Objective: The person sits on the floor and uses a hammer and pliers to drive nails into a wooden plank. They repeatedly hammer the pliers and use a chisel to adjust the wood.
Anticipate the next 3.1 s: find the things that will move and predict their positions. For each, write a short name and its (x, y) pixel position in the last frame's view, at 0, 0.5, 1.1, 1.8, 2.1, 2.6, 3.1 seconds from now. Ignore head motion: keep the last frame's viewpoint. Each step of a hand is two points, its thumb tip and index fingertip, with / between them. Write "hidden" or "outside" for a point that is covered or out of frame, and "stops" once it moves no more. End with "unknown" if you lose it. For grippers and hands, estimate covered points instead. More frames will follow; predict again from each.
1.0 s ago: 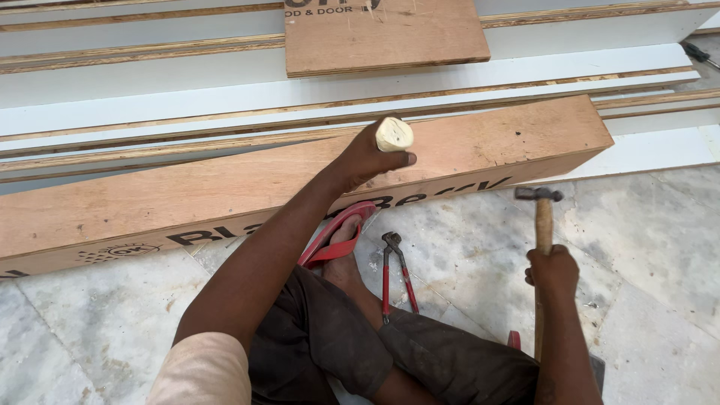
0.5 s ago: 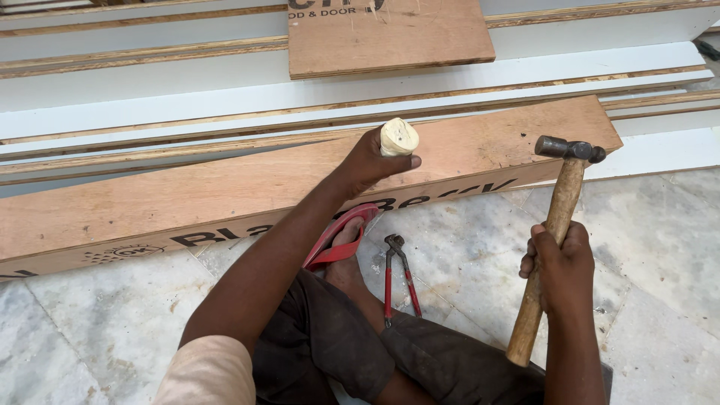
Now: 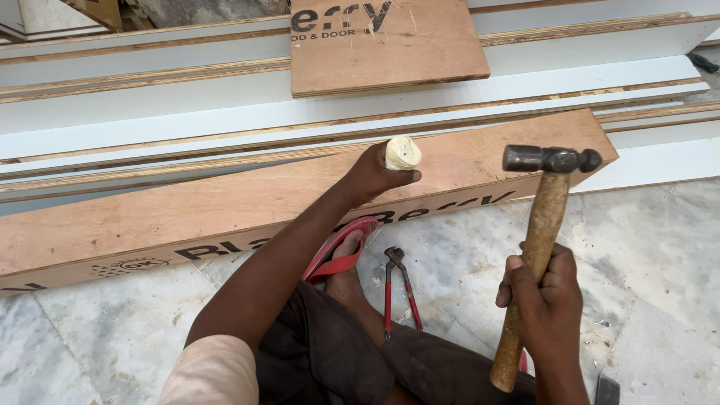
ball-peen hammer with wooden handle: (540, 242) (513, 245) (466, 226) (516, 221) (524, 216) (479, 239) (499, 243)
chisel with cream handle: (399, 158) (399, 157) (401, 157) (413, 161) (415, 159) (422, 167) (346, 138)
left hand: (420, 177)/(415, 159) (419, 177)/(415, 160) (418, 178)/(418, 158) (422, 181)/(425, 159) (423, 181)/(427, 157) (424, 187)/(430, 166) (374, 137)/(364, 130)
right hand: (515, 257)/(524, 248) (492, 256)/(501, 249) (461, 237)/(476, 212) (488, 231)/(505, 210) (493, 231)/(505, 210) (462, 236)/(465, 222) (485, 241)/(487, 224)

